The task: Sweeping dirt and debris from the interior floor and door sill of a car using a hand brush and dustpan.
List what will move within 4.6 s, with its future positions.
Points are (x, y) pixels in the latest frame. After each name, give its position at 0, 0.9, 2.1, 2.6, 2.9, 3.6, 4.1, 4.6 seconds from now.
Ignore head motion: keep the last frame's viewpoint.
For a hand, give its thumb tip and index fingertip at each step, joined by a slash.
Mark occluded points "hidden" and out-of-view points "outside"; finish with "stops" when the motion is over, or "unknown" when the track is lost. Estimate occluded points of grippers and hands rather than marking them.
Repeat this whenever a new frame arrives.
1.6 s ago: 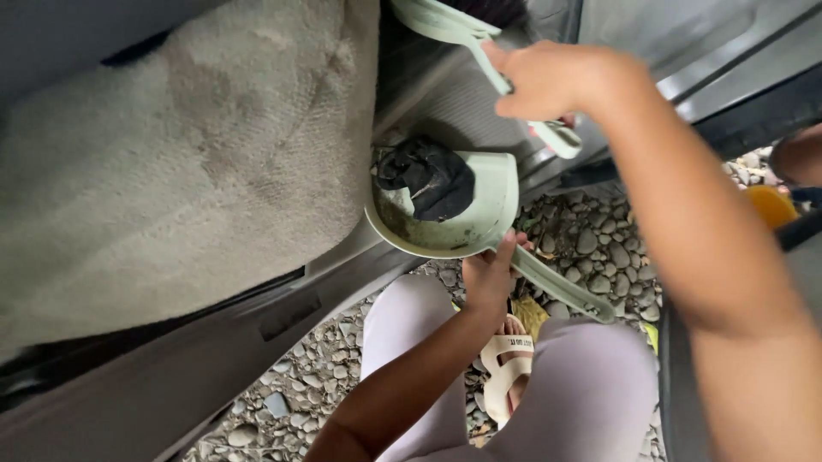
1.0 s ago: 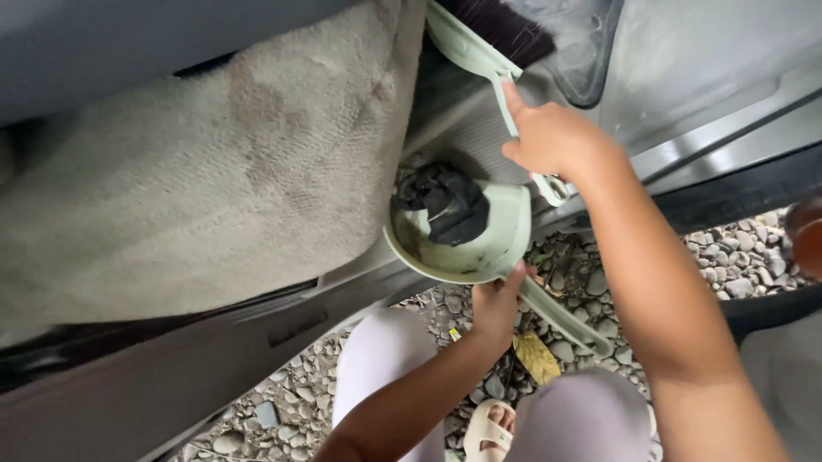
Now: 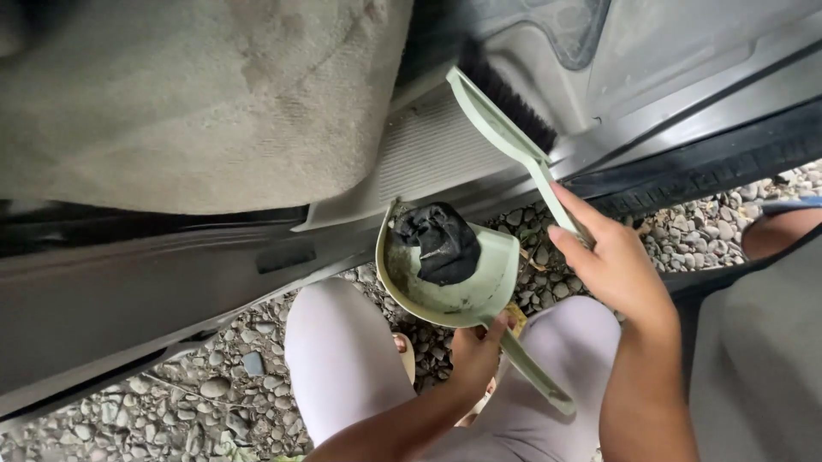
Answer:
pale green dustpan: (457, 275) (454, 281) (437, 251) (438, 252) (439, 253) (436, 270) (435, 264) (435, 257)
pale green hand brush: (524, 144) (521, 163) (455, 168) (462, 161) (464, 168) (450, 238) (453, 225) (441, 180)
left hand: (504, 314)/(510, 322) (513, 299)/(505, 291) (502, 256)/(487, 258) (502, 264)/(498, 263) (503, 267)/(498, 266) (502, 273)/(501, 272) stops
right hand: (557, 232)/(551, 184) (560, 237)/(553, 200) (495, 225)/(485, 200) (525, 199)/(499, 176) (561, 193)/(524, 192) (551, 236)/(512, 225) (542, 244)/(539, 252) (515, 204)/(490, 195)

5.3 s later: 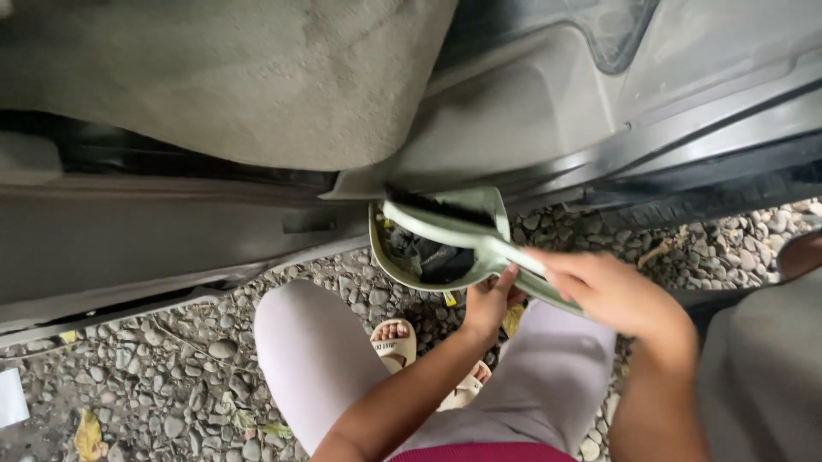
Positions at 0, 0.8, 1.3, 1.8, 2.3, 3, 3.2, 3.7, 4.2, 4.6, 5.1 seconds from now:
pale green hand brush: (467, 231) (523, 160) (469, 201) (465, 183) (537, 155) (493, 193) (529, 180) (486, 210) (506, 172) (448, 226) (449, 235)
left hand: (513, 263)/(501, 259) (512, 262)/(502, 259) (511, 264)/(510, 260) (511, 265)/(504, 258) (510, 268)/(510, 265) (505, 276)/(507, 276) (506, 271)/(509, 273) (507, 274)/(496, 264) (509, 269)/(495, 261) (508, 268)/(495, 258) (509, 269)/(506, 271)
right hand: (556, 269)/(537, 274) (587, 229)/(565, 203) (545, 249)/(523, 222) (534, 222)/(509, 198) (590, 223)/(576, 210) (546, 264)/(530, 233) (580, 264)/(569, 230) (545, 288)/(533, 289) (552, 213)/(538, 199) (512, 269)/(488, 256) (510, 283)/(487, 259)

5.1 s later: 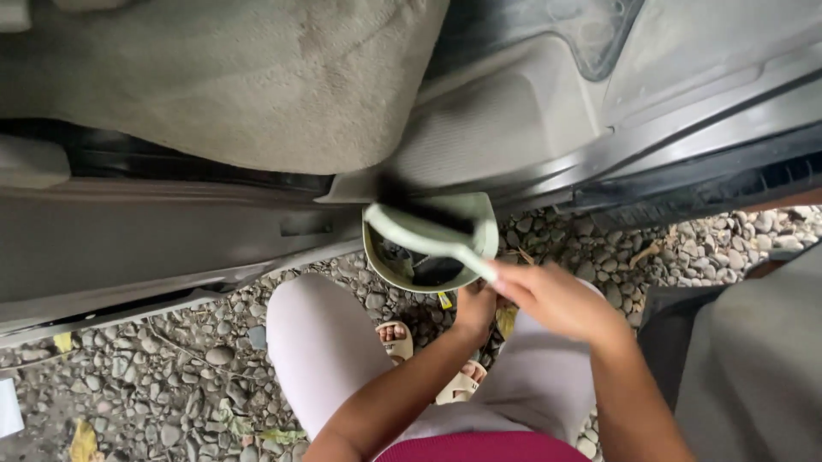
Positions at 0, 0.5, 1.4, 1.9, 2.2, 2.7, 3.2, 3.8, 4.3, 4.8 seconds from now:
pale green dustpan: (439, 259) (445, 251) (445, 253) (447, 250) (449, 253) (447, 259) (452, 247) (443, 260) (444, 259) (444, 267)
pale green hand brush: (444, 239) (563, 163) (564, 160) (453, 194) (453, 191) (459, 191) (450, 190) (441, 195) (449, 180) (477, 187)
left hand: (504, 273)/(501, 275) (500, 275)/(499, 275) (497, 278)/(494, 279) (500, 274)/(490, 274) (501, 273)/(490, 275) (499, 284)/(494, 286) (503, 270)/(504, 276) (484, 299)/(492, 303) (491, 297)/(495, 295) (489, 308)/(496, 311)
right hand: (504, 284)/(482, 261) (595, 244)/(592, 211) (595, 230)/(593, 206) (501, 243)/(489, 217) (503, 240)/(494, 221) (503, 234)/(490, 211) (502, 232)/(491, 211) (487, 232)/(478, 211) (479, 222)/(479, 206) (510, 237)/(507, 206)

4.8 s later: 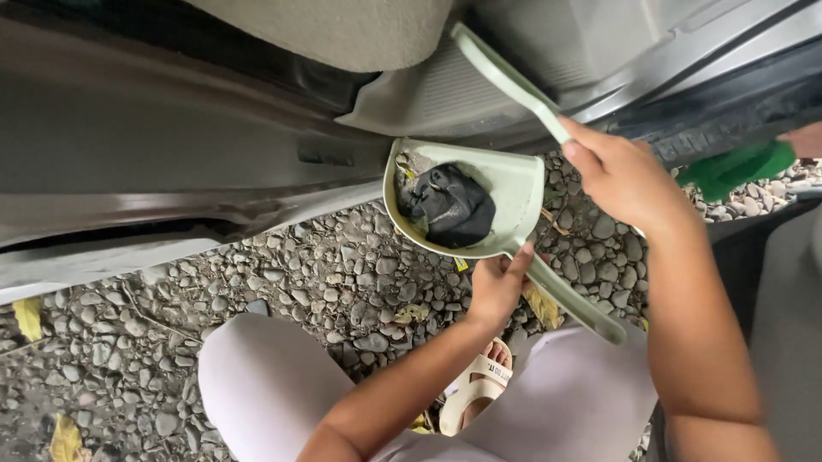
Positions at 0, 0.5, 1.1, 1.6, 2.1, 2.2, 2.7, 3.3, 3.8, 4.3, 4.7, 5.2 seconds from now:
pale green dustpan: (475, 205) (471, 210) (474, 213) (477, 226) (476, 244) (473, 243) (471, 233) (456, 223) (452, 223) (448, 225) (438, 234) (436, 233)
pale green hand brush: (527, 92) (546, 118) (582, 128) (593, 155) (591, 161) (593, 162) (589, 165) (591, 168) (583, 162) (529, 189) (474, 212) (474, 214)
left hand: (532, 246)/(536, 251) (528, 255)/(538, 265) (529, 253)/(535, 258) (535, 264)/(541, 267) (534, 276)/(547, 284) (530, 273)/(544, 283) (532, 257)/(536, 263) (519, 240)/(515, 246) (516, 239)/(514, 244) (514, 240)/(513, 245) (511, 241)/(513, 247) (508, 244)/(509, 250)
right hand: (571, 147)/(559, 117) (593, 179)/(584, 149) (634, 207)/(622, 178) (644, 232)/(635, 205) (642, 235)/(632, 208) (644, 236)/(635, 209) (634, 239)/(627, 211) (632, 244)/(625, 213) (612, 225)/(605, 195) (580, 250)/(561, 220) (551, 262)/(524, 230) (565, 263)/(532, 230)

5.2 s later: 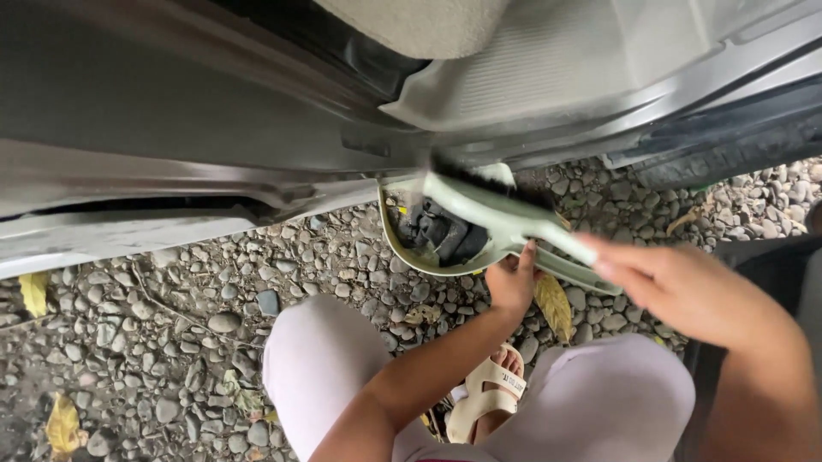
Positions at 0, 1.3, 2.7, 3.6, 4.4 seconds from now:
pale green hand brush: (509, 210) (496, 185) (520, 165) (501, 226) (544, 190)
right hand: (604, 265)/(568, 230) (559, 238)/(543, 213) (592, 231)/(567, 197) (580, 265)/(546, 241) (626, 248)/(600, 216)

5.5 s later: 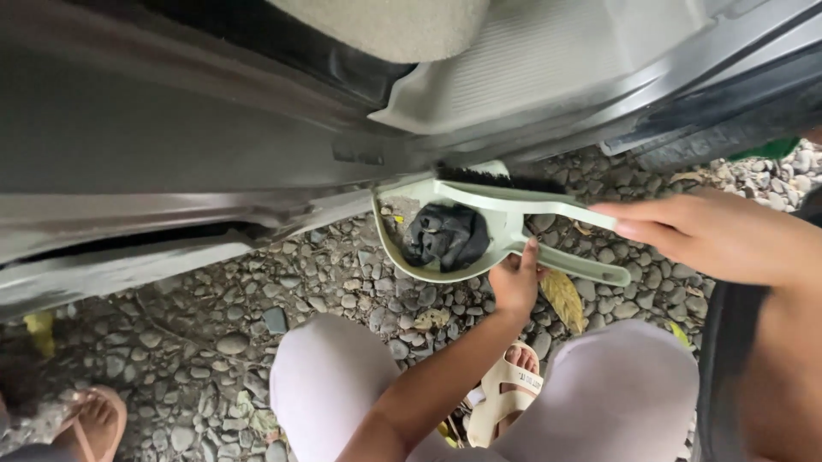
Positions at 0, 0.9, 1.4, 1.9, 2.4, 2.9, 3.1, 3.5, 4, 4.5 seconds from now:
pale green dustpan: (460, 231) (458, 229) (452, 232) (472, 225) (471, 220) (485, 229) (484, 218) (480, 221) (468, 232) (465, 237)
pale green hand brush: (521, 198) (387, 183) (458, 190) (585, 169) (609, 148) (571, 191) (590, 151) (495, 220) (505, 206) (506, 226)
left hand: (534, 241)/(535, 247) (532, 242)/(529, 241) (524, 243)/(524, 248) (539, 247)/(535, 254) (542, 240)/(533, 240) (556, 243)/(556, 249) (554, 239)/(550, 242) (554, 248)/(553, 251) (545, 244)/(543, 244) (538, 250)/(541, 254)
right hand: (626, 226)/(588, 203) (523, 241)/(483, 204) (565, 251)/(535, 213) (661, 241)/(644, 207) (658, 203)/(640, 194) (654, 254)/(631, 225) (644, 209)/(632, 210) (595, 267)/(562, 241) (598, 245)/(564, 219) (608, 270)/(574, 242)

